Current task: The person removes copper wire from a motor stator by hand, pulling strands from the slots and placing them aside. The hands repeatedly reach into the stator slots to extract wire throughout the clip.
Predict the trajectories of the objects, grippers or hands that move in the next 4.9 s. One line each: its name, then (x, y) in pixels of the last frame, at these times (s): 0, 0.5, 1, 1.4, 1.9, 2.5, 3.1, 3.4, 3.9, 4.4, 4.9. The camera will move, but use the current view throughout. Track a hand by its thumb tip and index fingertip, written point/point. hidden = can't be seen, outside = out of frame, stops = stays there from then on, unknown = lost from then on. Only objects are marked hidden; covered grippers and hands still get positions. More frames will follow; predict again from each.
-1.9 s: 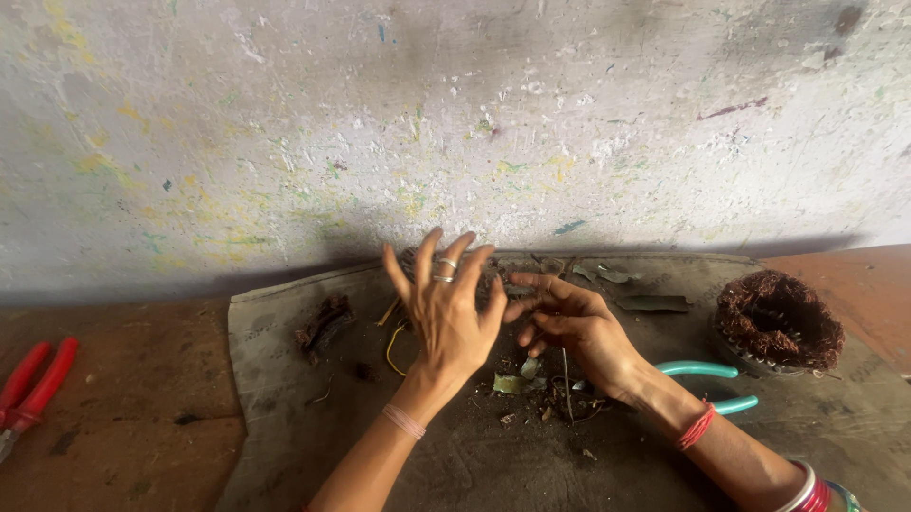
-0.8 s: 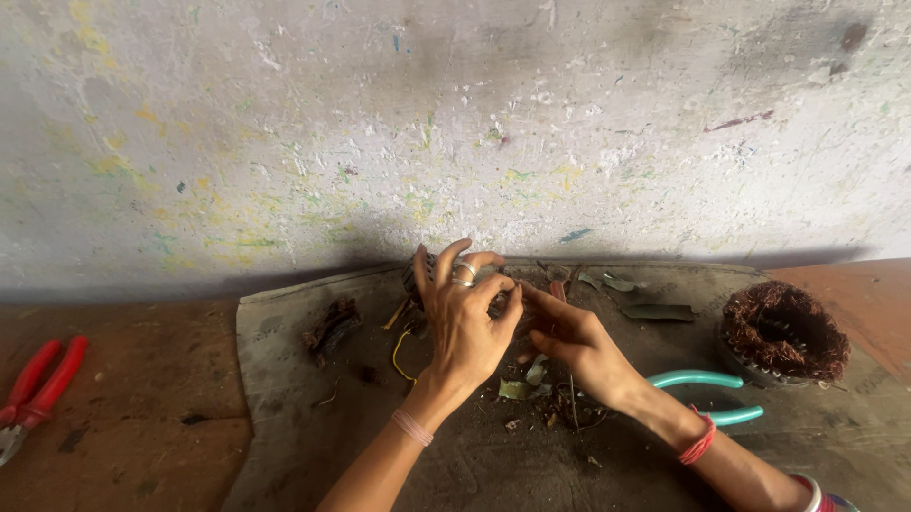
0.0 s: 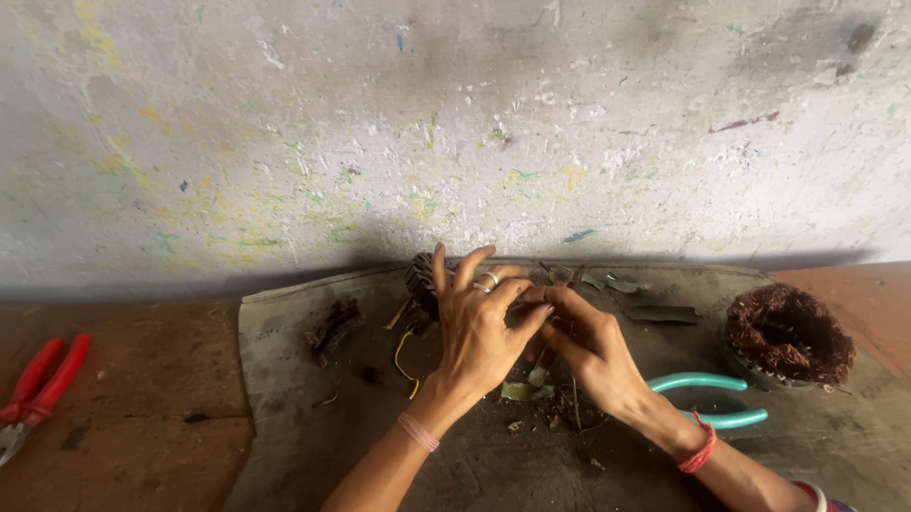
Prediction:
thin copper wire strand: (541, 303) (531, 286) (533, 288) (521, 293) (557, 316) (560, 308) (541, 306) (524, 297) (526, 287) (517, 295) (577, 320)
left hand: (549, 308)/(527, 291) (538, 296)/(515, 274) (532, 299)/(518, 295) (521, 299)/(512, 305) (556, 327)/(560, 302) (558, 327)/(545, 294) (538, 307)/(530, 297) (528, 301)/(518, 290) (527, 296)/(513, 291) (513, 295)/(504, 295) (573, 342)/(559, 298)
right hand: (547, 333)/(531, 299) (542, 344)/(533, 272) (528, 359)/(532, 271) (532, 344)/(526, 280) (564, 338)/(537, 328) (583, 303)/(547, 310) (601, 304)/(532, 302) (575, 334)/(529, 294) (556, 345)/(537, 276) (536, 343)/(531, 291) (631, 296)/(566, 257)

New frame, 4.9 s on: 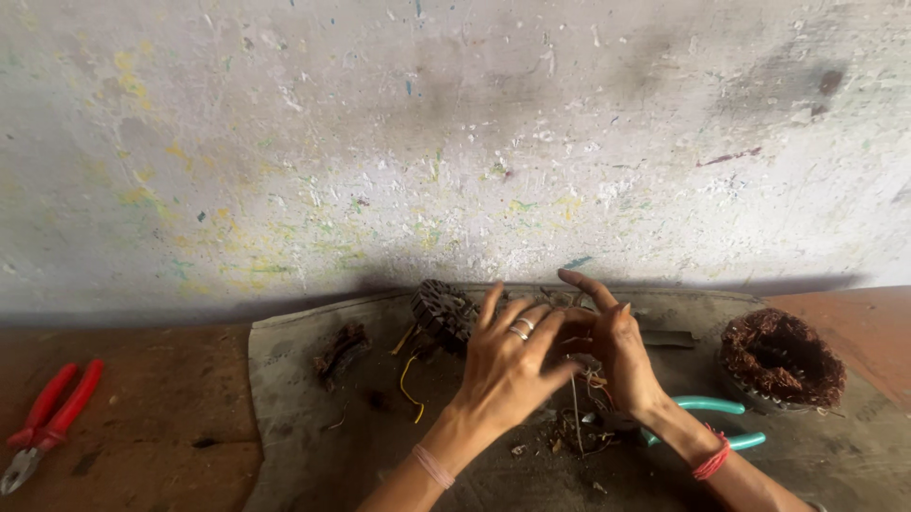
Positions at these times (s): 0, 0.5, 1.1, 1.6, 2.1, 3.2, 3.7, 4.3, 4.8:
thin copper wire strand: (576, 338) (548, 313) (562, 334) (555, 332) (551, 326) (541, 314) (561, 320) (571, 322) (551, 295)
left hand: (573, 359)/(558, 317) (520, 309)/(519, 308) (559, 335)/(511, 260) (533, 319)/(538, 286) (526, 325)/(539, 282) (525, 307)/(528, 300) (551, 334)/(562, 303) (565, 340)/(578, 339) (507, 295)/(520, 284)
right hand: (627, 314)/(565, 278) (615, 330)/(573, 279) (635, 322)/(563, 260) (638, 333)/(551, 271) (621, 339)/(554, 279) (523, 391)/(554, 266) (585, 309)/(573, 271) (618, 286)/(577, 279) (611, 296)/(597, 271)

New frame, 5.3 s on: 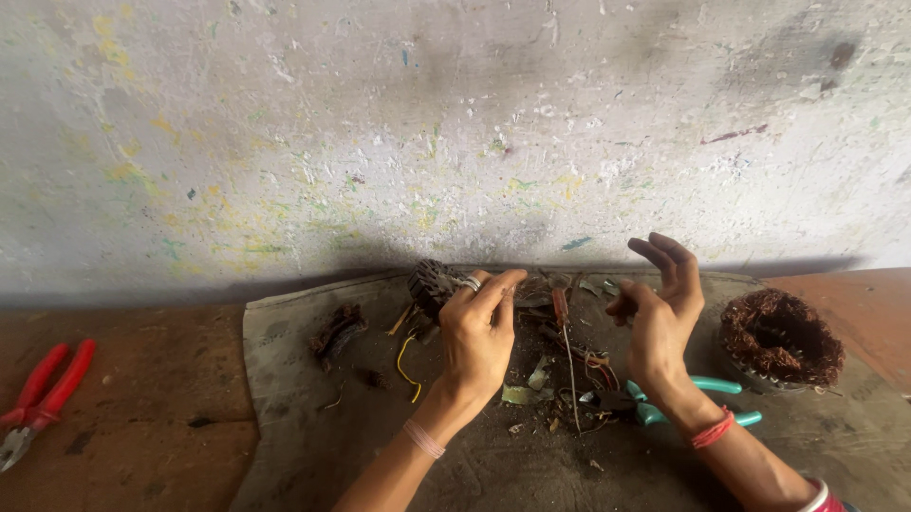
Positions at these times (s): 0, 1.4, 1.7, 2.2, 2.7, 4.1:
thin copper wire strand: (569, 282) (557, 304) (554, 307) (557, 300) (549, 273) (554, 298)
left hand: (512, 289)/(519, 273) (549, 311)/(545, 292) (549, 311)/(547, 290) (545, 296)/(549, 293) (529, 277)/(529, 271) (537, 314)/(542, 329)
right hand: (628, 284)/(653, 240) (571, 305)/(562, 269) (563, 335)/(568, 255) (562, 340)/(555, 252) (574, 268)/(574, 182) (571, 290)/(564, 294)

